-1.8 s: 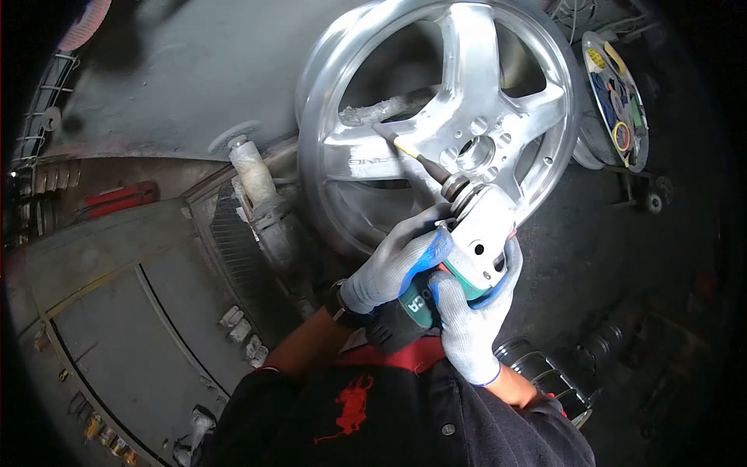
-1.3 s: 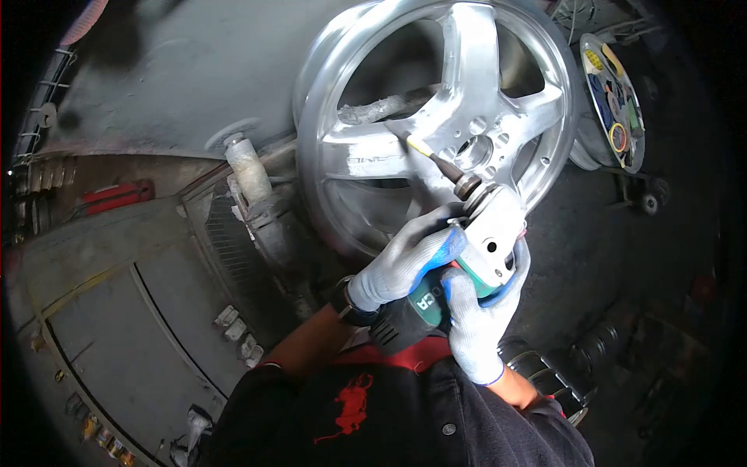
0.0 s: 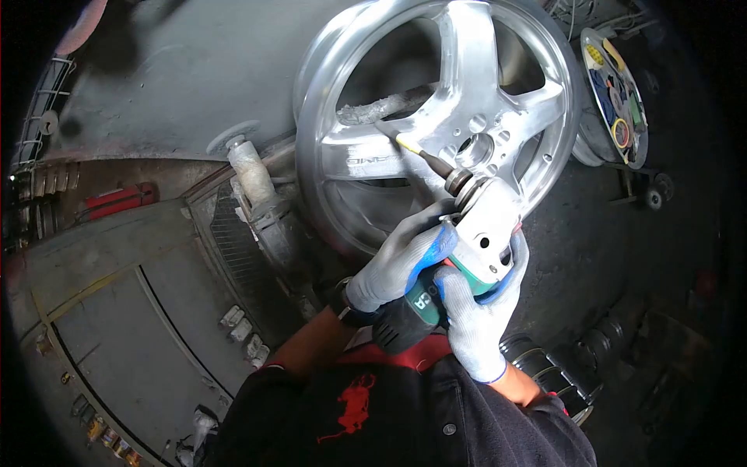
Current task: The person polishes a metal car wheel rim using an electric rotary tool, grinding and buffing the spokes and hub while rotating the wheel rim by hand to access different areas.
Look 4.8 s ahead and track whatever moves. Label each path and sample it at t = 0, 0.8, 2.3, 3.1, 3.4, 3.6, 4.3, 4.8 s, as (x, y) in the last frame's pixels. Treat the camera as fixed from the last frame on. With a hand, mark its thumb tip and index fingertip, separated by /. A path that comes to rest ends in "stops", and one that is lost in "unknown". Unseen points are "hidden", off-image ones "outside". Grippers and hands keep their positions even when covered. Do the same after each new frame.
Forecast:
green and silver angle grinder: (467, 253) (464, 251) (464, 252) (478, 247) (457, 252) (472, 246) (459, 247) (480, 243)
left hand: (436, 229)/(452, 199) (434, 224)/(451, 194) (434, 227)/(453, 201) (452, 223)/(466, 197) (428, 227)/(446, 196) (447, 218)/(460, 199) (438, 231)/(454, 209) (469, 221)/(487, 214)
right hand: (438, 274)/(507, 219) (434, 271)/(505, 214) (433, 271)/(506, 219) (453, 262)/(520, 218) (429, 271)/(500, 214) (445, 262)/(507, 216) (441, 263)/(491, 221) (469, 253)/(514, 221)

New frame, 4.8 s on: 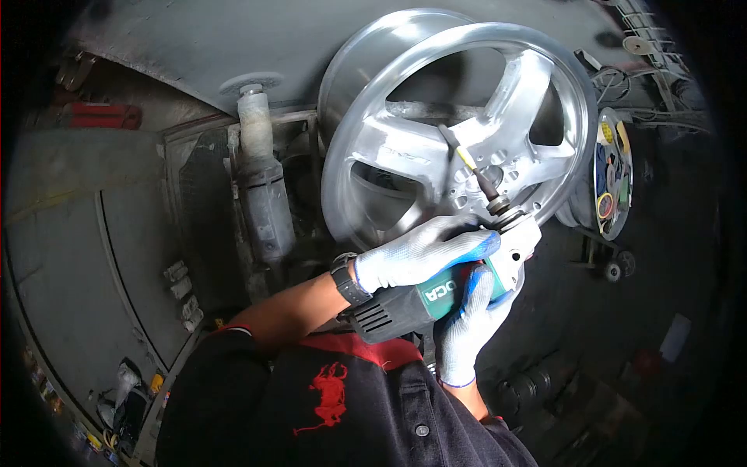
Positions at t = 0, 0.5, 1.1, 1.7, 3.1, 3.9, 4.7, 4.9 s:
green and silver angle grinder: (484, 262) (466, 260) (471, 256) (487, 257) (493, 263) (474, 265) (469, 266) (466, 266)
left hand: (488, 239)/(499, 238) (463, 238)/(477, 223) (465, 230)/(480, 220) (481, 236)/(490, 226) (490, 248)/(503, 232) (460, 242)/(472, 222) (457, 241)/(471, 219) (453, 237)/(467, 216)
right hand: (475, 267)/(511, 251) (452, 269)/(497, 246) (454, 264)/(500, 242) (475, 264)/(517, 247) (478, 267)/(517, 248) (454, 274)/(508, 247) (448, 278)/(504, 246) (441, 280)/(501, 243)

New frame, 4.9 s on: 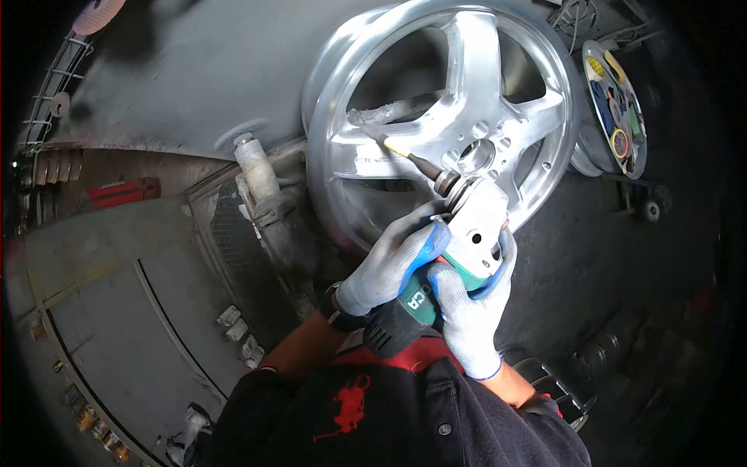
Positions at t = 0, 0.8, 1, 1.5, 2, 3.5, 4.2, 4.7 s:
green and silver angle grinder: (458, 251) (472, 247) (469, 243) (457, 246) (491, 231) (483, 227) (481, 229) (459, 238)
left hand: (432, 227)/(448, 200) (447, 223)/(466, 200) (442, 219)/(459, 196) (439, 221)/(459, 205) (483, 203)/(497, 204) (469, 194)/(488, 187) (469, 203)/(483, 188) (443, 217)/(454, 195)
right hand: (431, 271)/(493, 217) (447, 262)/(509, 217) (447, 258)/(508, 214) (437, 260)/(493, 215) (482, 234)/(521, 210) (458, 237)/(527, 197) (465, 244)/(513, 207) (436, 261)/(490, 204)

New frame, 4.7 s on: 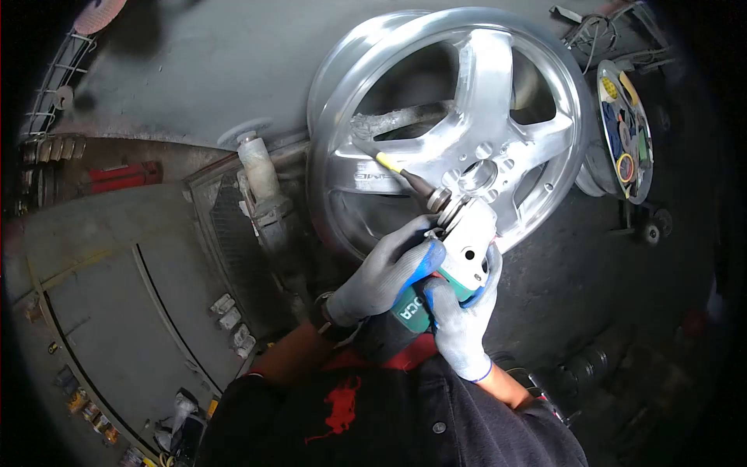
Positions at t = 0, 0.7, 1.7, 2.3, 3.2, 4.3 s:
green and silver angle grinder: (449, 263) (451, 271) (434, 272) (457, 280) (506, 248) (572, 295)
silver five-spoke wheel rim: (456, 148) (456, 148) (456, 148) (456, 148) (456, 148) (463, 170)
left hand: (435, 243)/(449, 220) (430, 250)/(444, 227) (426, 257)/(429, 235) (466, 256)/(461, 240) (524, 227)/(511, 218) (505, 374)/(510, 326)
right hand: (425, 283)/(485, 230) (425, 290)/(483, 242) (426, 286)/(459, 236) (465, 273)/(462, 246) (509, 242)/(503, 221) (522, 327)/(551, 286)

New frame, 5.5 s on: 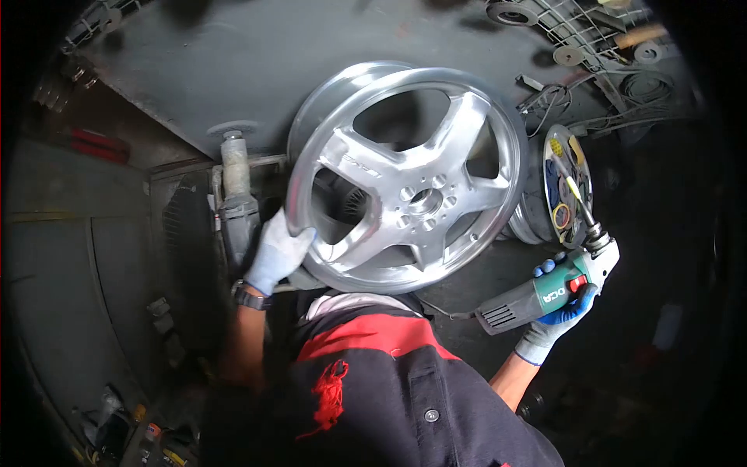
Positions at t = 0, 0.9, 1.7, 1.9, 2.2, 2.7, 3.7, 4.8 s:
green and silver angle grinder: (566, 284) (564, 249) (549, 237) (529, 253) (517, 258) (550, 230) (559, 228) (543, 239)
left hand: (313, 227)/(303, 205) (587, 235)/(588, 217) (564, 224)/(563, 203) (542, 244)/(540, 215) (528, 244)/(523, 228) (557, 214)/(562, 195) (567, 215)/(570, 193) (554, 226)/(559, 204)
right hand: (597, 290)/(579, 248) (574, 256)/(587, 209) (544, 258)/(577, 213) (519, 275)/(559, 225) (506, 283)/(542, 229) (530, 250)/(579, 210) (540, 245)/(584, 208) (520, 256)/(569, 215)

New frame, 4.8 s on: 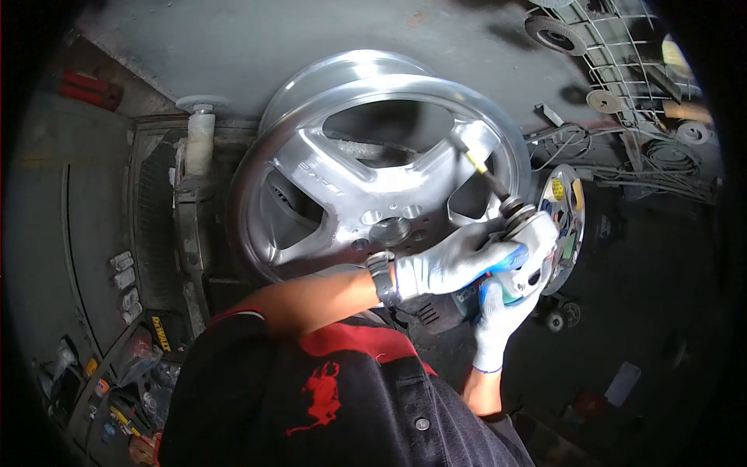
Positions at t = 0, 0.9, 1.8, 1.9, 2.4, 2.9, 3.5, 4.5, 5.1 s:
green and silver angle grinder: (504, 266) (440, 290) (445, 279) (440, 280) (454, 271) (444, 283) (439, 284) (449, 276) (405, 284)
left hand: (515, 253)/(529, 233) (429, 273)/(443, 268) (430, 252)/(448, 249) (421, 252)/(441, 246) (443, 246)/(456, 250) (433, 264)/(447, 246) (427, 258)/(442, 259) (444, 247)/(460, 253) (395, 268)/(410, 258)
right hand: (477, 278)/(541, 247) (400, 310)/(470, 272) (402, 294)/(479, 260) (400, 296)/(474, 260) (414, 291)/(486, 255) (398, 297)/(475, 267) (397, 302)/(470, 269) (401, 289)/(483, 270) (407, 301)/(408, 283)

